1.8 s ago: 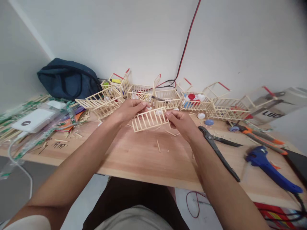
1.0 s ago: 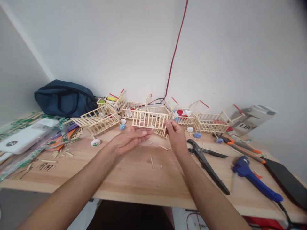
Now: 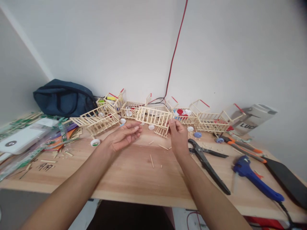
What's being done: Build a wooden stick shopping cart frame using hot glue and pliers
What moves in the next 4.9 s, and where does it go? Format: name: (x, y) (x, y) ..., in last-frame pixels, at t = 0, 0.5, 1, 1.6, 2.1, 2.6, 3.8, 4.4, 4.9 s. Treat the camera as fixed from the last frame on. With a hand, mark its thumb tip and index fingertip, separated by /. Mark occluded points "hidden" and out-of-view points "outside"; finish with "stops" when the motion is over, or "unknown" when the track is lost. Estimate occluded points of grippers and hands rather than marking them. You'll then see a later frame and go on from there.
ladder-shaped wooden stick panel: (154, 117) (159, 114) (153, 116) (145, 120) (147, 120) (145, 119) (145, 119) (146, 119) (147, 122)
left hand: (138, 129)/(140, 123) (125, 119)/(125, 116) (148, 130)/(148, 125) (148, 129)/(146, 129) (150, 131)/(150, 127) (154, 134)/(151, 135) (152, 134)/(151, 137) (154, 135)/(148, 132) (127, 112)/(130, 113)
right hand: (171, 120)/(167, 126) (175, 118)/(171, 124) (170, 120)/(166, 126) (162, 124)/(156, 129) (154, 126)/(154, 127) (152, 127)/(152, 128) (151, 127)/(152, 129) (154, 126)/(153, 127) (156, 126)/(154, 125)

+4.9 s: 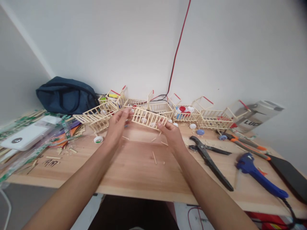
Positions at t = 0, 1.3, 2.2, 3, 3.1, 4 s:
left hand: (129, 109)/(132, 110) (137, 116)/(138, 121) (141, 121)/(140, 119) (142, 121)/(141, 120) stops
right hand: (158, 123)/(156, 123) (159, 123)/(157, 129) (161, 122)/(156, 126) (161, 121)/(156, 124) (159, 122)/(154, 124) (157, 124)/(154, 128)

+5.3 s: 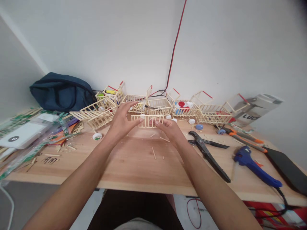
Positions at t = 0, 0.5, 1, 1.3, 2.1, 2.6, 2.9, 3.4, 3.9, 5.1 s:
ladder-shaped wooden stick panel: (148, 121) (149, 120) (148, 122) (149, 122) (154, 112) (158, 106) (155, 105) (158, 107) stops
left hand: (143, 119)/(140, 103) (152, 120)/(154, 117) (153, 121)/(151, 122) (151, 118)/(153, 109) (155, 122)/(153, 121) (165, 123)/(162, 122) (161, 122)/(159, 122) stops
right hand: (155, 121)/(151, 123) (154, 123)/(151, 124) (152, 125)/(149, 126) (154, 123)/(150, 124) (162, 115)/(157, 114) (164, 113)/(158, 114) (161, 115)/(158, 116) (160, 115)/(163, 119) stops

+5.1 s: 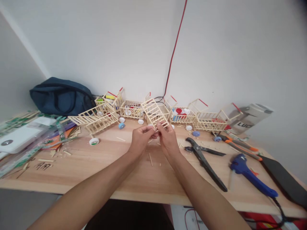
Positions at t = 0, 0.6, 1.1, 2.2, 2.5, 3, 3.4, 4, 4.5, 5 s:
ladder-shaped wooden stick panel: (155, 114) (154, 113) (154, 114) (155, 107) (148, 103) (144, 102) (141, 101) (139, 99) (147, 106) (156, 111)
small wooden stick end piece: hidden hidden hidden hidden (158, 126) (164, 121) (162, 126) (184, 167) stops
left hand: (158, 129)/(157, 130) (157, 128)/(155, 129) (158, 128)/(156, 129) (154, 124)/(152, 124) (150, 120)/(147, 120) (148, 119)/(145, 119) (147, 118)/(143, 118) (146, 116)/(142, 117) (151, 121)/(149, 122) (151, 124)/(153, 127)
right hand: (157, 123)/(159, 125) (158, 122)/(158, 124) (157, 122)/(157, 124) (158, 122)/(152, 123) (158, 124)/(156, 130) (159, 123)/(159, 117) (161, 124)/(160, 123) (164, 122)/(162, 122) (154, 126)/(152, 125) (157, 124)/(156, 128)

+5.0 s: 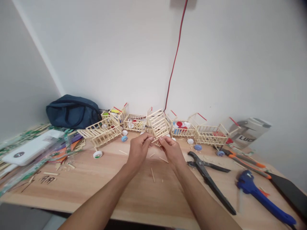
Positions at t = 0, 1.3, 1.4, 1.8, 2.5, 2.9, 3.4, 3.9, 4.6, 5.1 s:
ladder-shaped wooden stick panel: (159, 125) (195, 133) (195, 134) (189, 127) stops
short wooden stick: (123, 152) (123, 152) (123, 152) (123, 152) (126, 155) (78, 156) (80, 155) stops
thin wooden stick offcut: (152, 155) (152, 155) (152, 155) (152, 155) (152, 155) (152, 155) (152, 155) (152, 155) (152, 155) (148, 150)
left hand: (154, 137)/(156, 141) (137, 134)/(130, 144) (133, 131)/(126, 143) (133, 136)/(129, 137) (121, 153)/(122, 157) (76, 155)/(77, 154) (97, 153)/(89, 167) (151, 155)/(151, 156) (151, 154)/(153, 157) (146, 149)/(147, 150)
right hand: (160, 137)/(159, 142) (174, 132)/(175, 132) (173, 133)/(175, 132) (171, 133)/(172, 133) stops

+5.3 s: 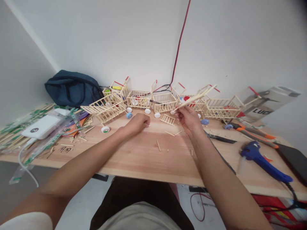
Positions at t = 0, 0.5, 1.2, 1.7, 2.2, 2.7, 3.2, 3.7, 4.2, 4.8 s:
left hand: (145, 125)/(147, 127) (142, 128)/(144, 131) (141, 128)/(143, 131) (142, 130)/(144, 134) (143, 132)/(144, 136) (141, 129)/(143, 132) (143, 129)/(146, 129) (149, 129)/(152, 132) (153, 125)/(155, 128) (164, 129)/(165, 132)

